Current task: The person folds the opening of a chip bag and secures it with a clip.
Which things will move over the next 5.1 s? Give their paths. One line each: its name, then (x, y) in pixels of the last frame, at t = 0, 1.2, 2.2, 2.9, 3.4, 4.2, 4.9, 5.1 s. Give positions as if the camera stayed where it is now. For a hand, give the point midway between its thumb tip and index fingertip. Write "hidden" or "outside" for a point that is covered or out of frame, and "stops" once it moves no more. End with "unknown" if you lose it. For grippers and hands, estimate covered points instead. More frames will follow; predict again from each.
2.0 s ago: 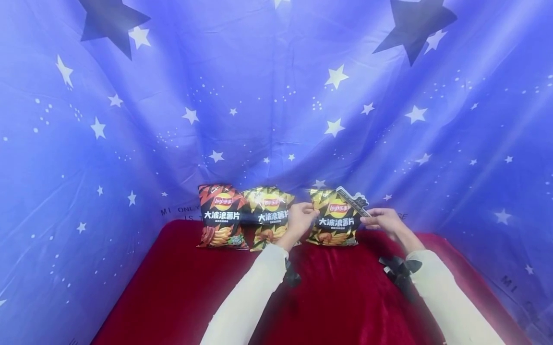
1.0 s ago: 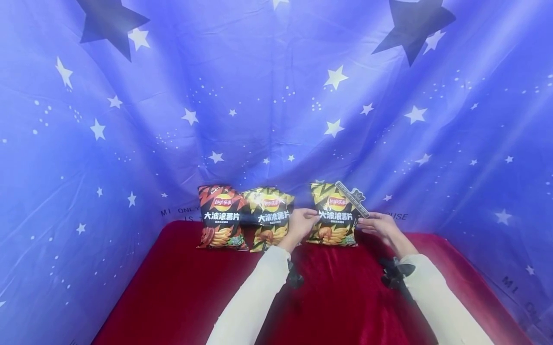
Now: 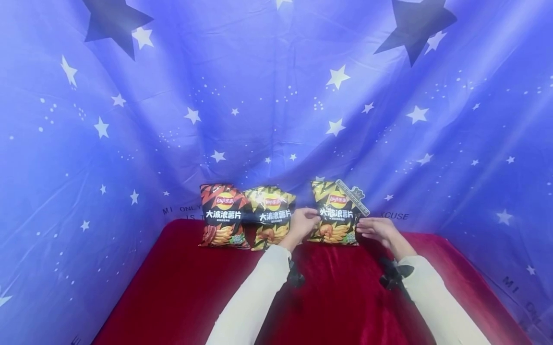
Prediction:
yellow and black chip bag: (271, 218) (271, 218) (271, 218) (271, 218) (273, 217) (275, 218) (281, 217) (285, 221)
left hand: (327, 217) (260, 203) (266, 219) (266, 219) (268, 219) (269, 218) (273, 217) (274, 221)
right hand: (367, 223) (329, 201) (309, 213) (303, 217) (300, 219) (302, 220) (312, 218) (315, 224)

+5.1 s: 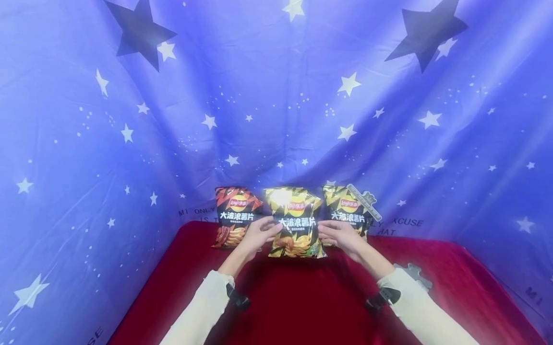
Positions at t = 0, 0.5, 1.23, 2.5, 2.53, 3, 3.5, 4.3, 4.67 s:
yellow and black chip bag: (296, 223) (300, 240) (302, 255) stops
left hand: (285, 223) (289, 239) (289, 254) (286, 232) (286, 230) (308, 220) (314, 224) (308, 223) (306, 222)
right hand: (326, 226) (333, 242) (332, 258) (335, 251) (335, 250) (335, 247) (334, 245) stops

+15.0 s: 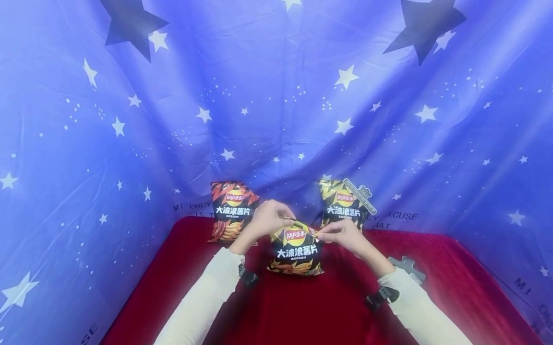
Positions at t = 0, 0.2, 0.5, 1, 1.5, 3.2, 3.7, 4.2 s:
right hand: (326, 237) (326, 237) (325, 237) (326, 238) (343, 224) (421, 273) unknown

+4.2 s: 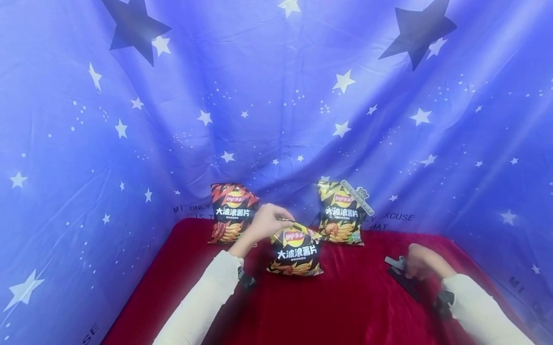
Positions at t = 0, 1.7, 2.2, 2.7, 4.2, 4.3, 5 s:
wide metal bag clip: (405, 282) (382, 259) (357, 235) (341, 225) (324, 225) (323, 225) (317, 228)
right hand: (421, 276) (394, 254) (370, 231) (354, 219) (336, 218) (334, 219) (329, 221)

